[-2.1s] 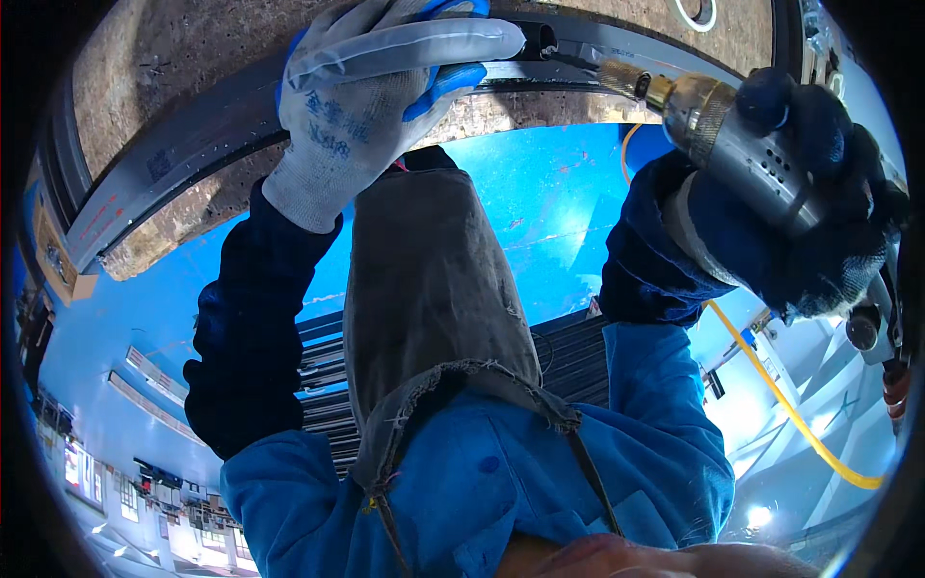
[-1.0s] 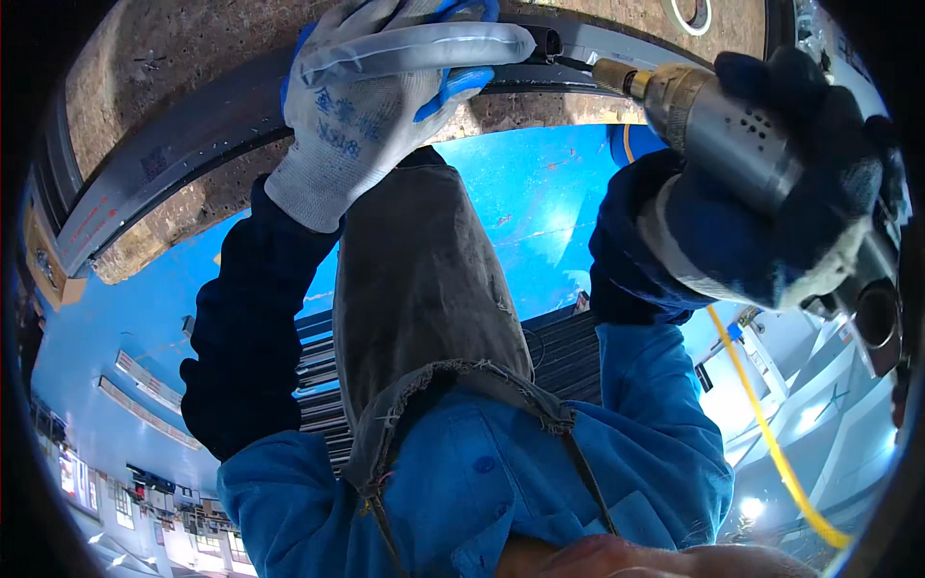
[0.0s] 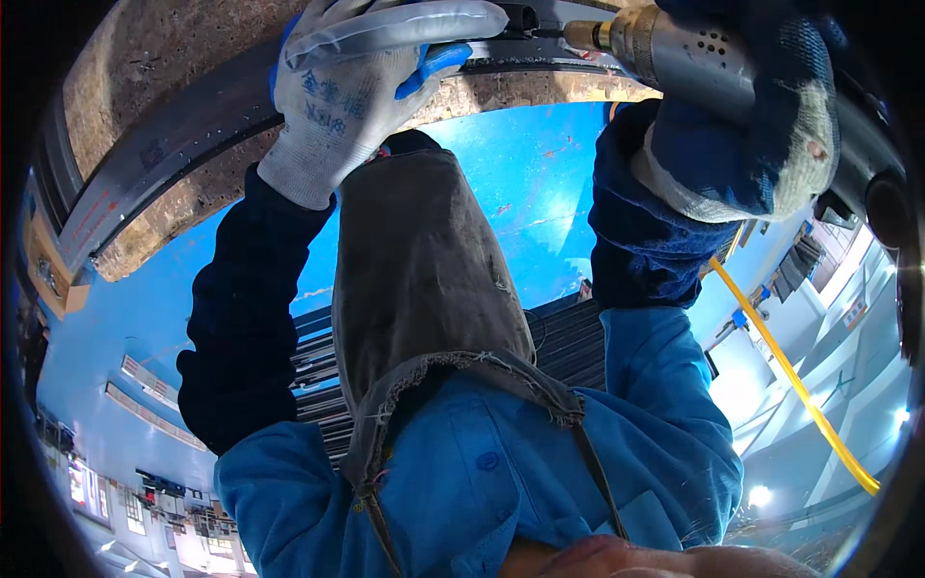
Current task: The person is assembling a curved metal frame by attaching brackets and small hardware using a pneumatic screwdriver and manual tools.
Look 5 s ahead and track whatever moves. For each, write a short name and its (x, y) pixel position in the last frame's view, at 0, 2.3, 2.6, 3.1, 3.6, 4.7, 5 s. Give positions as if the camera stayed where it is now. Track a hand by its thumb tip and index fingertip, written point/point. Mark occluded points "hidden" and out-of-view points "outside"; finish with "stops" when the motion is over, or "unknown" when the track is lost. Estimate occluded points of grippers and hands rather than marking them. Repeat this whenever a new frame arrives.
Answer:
pneumatic screwdriver with yellow hose: (744, 84) hidden hidden hidden hidden outside (708, 10)
plastic-wrapped window handle with black base: (408, 26) (453, 23) (413, 27) (429, 23) (421, 14) outside outside
left hand: (452, 59)/(505, 17) (381, 51)/outside (344, 55)/outside (345, 54)/outside outside outside (690, 51)/outside

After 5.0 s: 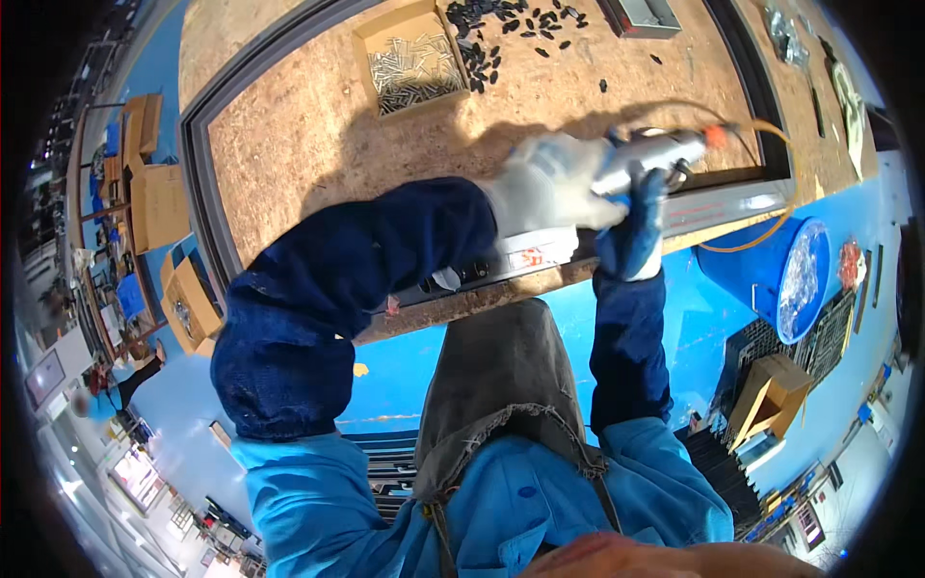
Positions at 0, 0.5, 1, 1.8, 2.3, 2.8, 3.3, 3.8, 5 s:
pneumatic screwdriver with yellow hose: (636, 159) (752, 222) (728, 351) (594, 401) (518, 373) (507, 369) (487, 350) (585, 322) (634, 343)
left hand: (620, 218)/(590, 170) (396, 74)/(392, 77) (326, 137)/(335, 128) (456, 356)/(449, 326) (454, 263)/(443, 246) (458, 283)/(437, 240) (473, 272)/(461, 238) (478, 285)/(463, 241) (431, 283)/(419, 248)
right hand: (648, 175)/(630, 143) (792, 212)/(797, 146) (791, 406)/(799, 366) (631, 439)/(650, 383) (519, 424)/(580, 315) (517, 409)/(510, 307) (457, 341)/(482, 249) (573, 328)/(589, 218) (654, 364)/(672, 318)

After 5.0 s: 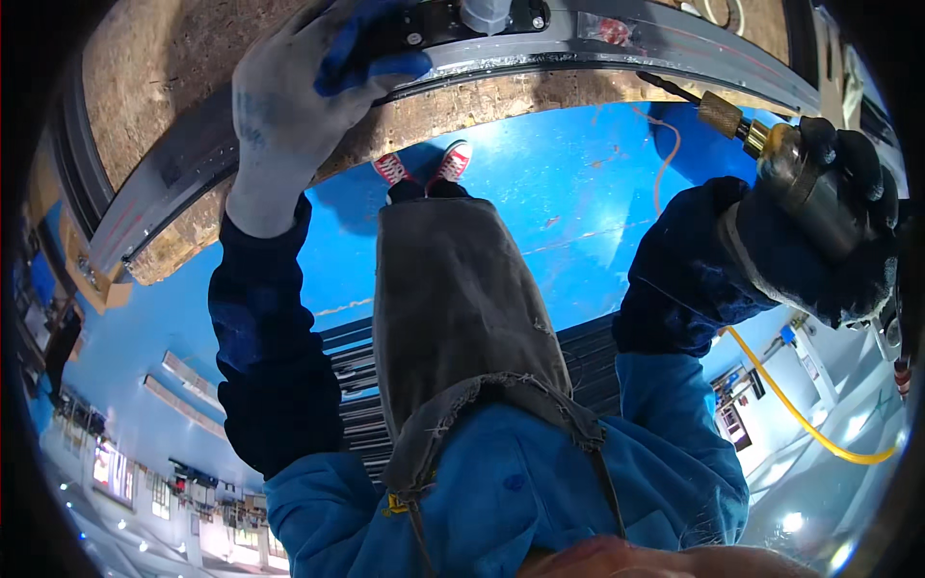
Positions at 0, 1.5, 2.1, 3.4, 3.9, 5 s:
pneumatic screwdriver with yellow hose: (824, 210) (814, 204) (727, 57) (736, 106) (794, 143) (788, 131)
left hand: (418, 64)/outside (448, 81)/outside (459, 78)/(422, 9) (453, 97)/(442, 1) (404, 88)/(397, 14) (414, 81)/(414, 15)

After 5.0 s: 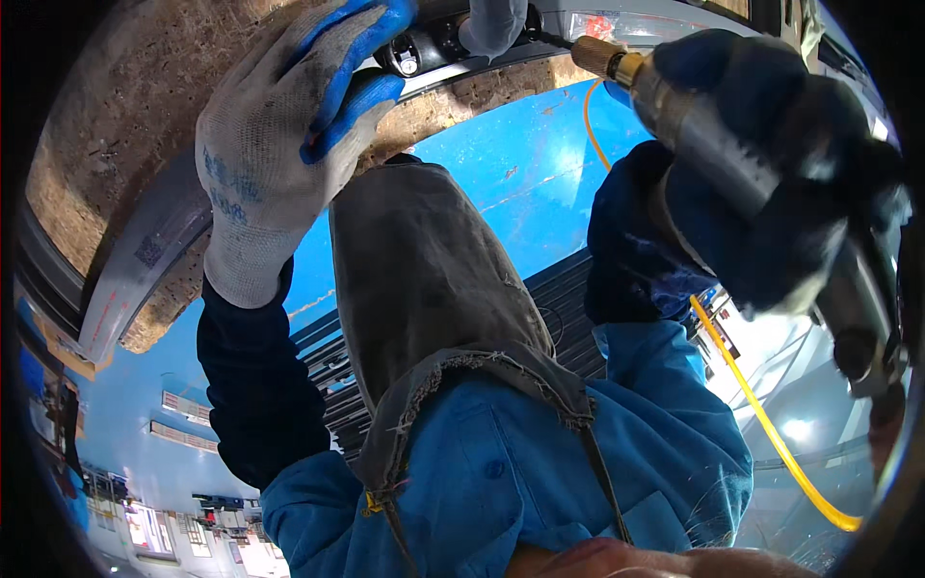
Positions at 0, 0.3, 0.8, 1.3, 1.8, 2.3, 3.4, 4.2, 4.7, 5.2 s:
pneumatic screwdriver with yellow hose: (766, 188) (808, 185) (838, 251) (845, 211) (830, 178) (841, 179) (858, 343) (820, 255) (805, 213) (818, 197)
small metal screw: hidden hidden hidden hidden hidden hidden (626, 57) (529, 45) (565, 18) (547, 20)
left hand: (382, 96)/(375, 27) (407, 82)/(421, 10) (391, 74)/(414, 6) unknown

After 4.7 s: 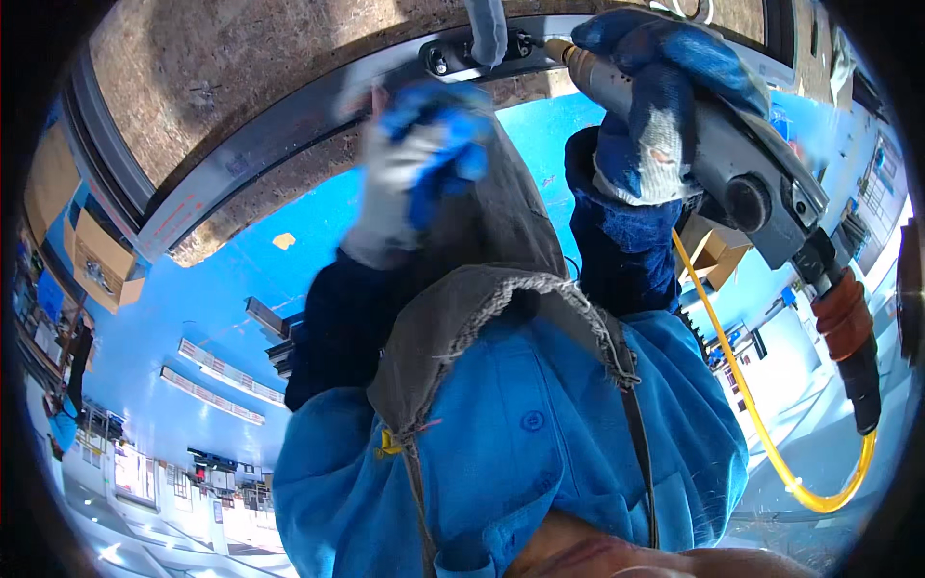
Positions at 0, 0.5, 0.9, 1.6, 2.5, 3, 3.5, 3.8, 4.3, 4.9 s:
pneumatic screwdriver with yellow hose: (701, 144) (692, 121) (690, 107) (749, 191) (659, 190) (649, 120) (617, 109) (614, 107) (581, 115) (651, 44)
plastic-wrapped window handle with black base: (487, 26) (487, 26) (487, 26) (487, 26) (487, 26) (487, 26) (487, 26) (487, 26) (487, 26) (445, 26)
small metal screw: hidden hidden hidden hidden (453, 66) (438, 52) (378, 75) (364, 78) hidden hidden
left hand: (443, 116)/(456, 91) (350, 47)/(361, 23) (355, 54)/(359, 28) (368, 80)/(389, 52) (435, 90)/(464, 68) (391, 100)/(427, 69) (328, 69)/(304, 72) (322, 65)/(303, 69) (325, 68)/(302, 69) (414, 34)/outside
right hand: (659, 114)/(698, 78) (648, 62)/(673, 14) (619, 63)/(651, 26) (785, 248)/(824, 199) (687, 208)/(725, 169) (600, 100)/(624, 20) (543, 73)/outside (521, 96)/(513, 1) (476, 89)/outside outside

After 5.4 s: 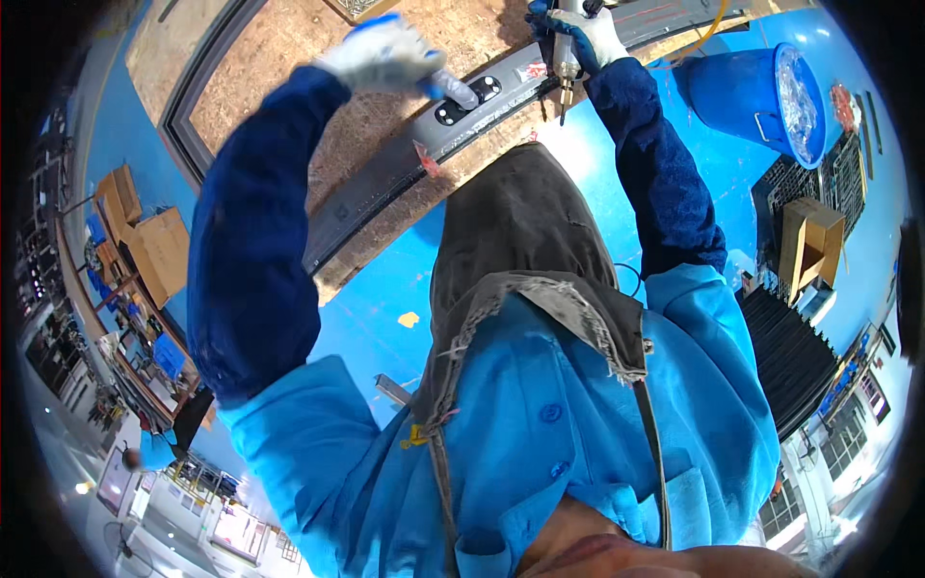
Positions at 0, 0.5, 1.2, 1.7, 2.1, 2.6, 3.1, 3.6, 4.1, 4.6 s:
pneumatic screwdriver with yellow hose: (569, 32) (568, 44) (679, 3) outside outside outside hidden hidden hidden hidden
plastic-wrapped window handle with black base: (441, 82) (446, 110) (463, 99) (433, 81) (443, 64) stops
roll of white tape: outside outside outside outside outside outside (518, 39) hidden hidden hidden
left hand: (418, 84)/(424, 66) (447, 136)/(415, 135) (431, 109)/(426, 74) (469, 113)/(413, 101) (467, 115)/(416, 117) (516, 150)/(494, 155) (539, 109)/(498, 126) (491, 99)/(457, 107) (482, 125)/(453, 116) (592, 32)/(558, 38)
right hand: (551, 13)/(558, 4) (555, 18)/(560, 7) outside unknown

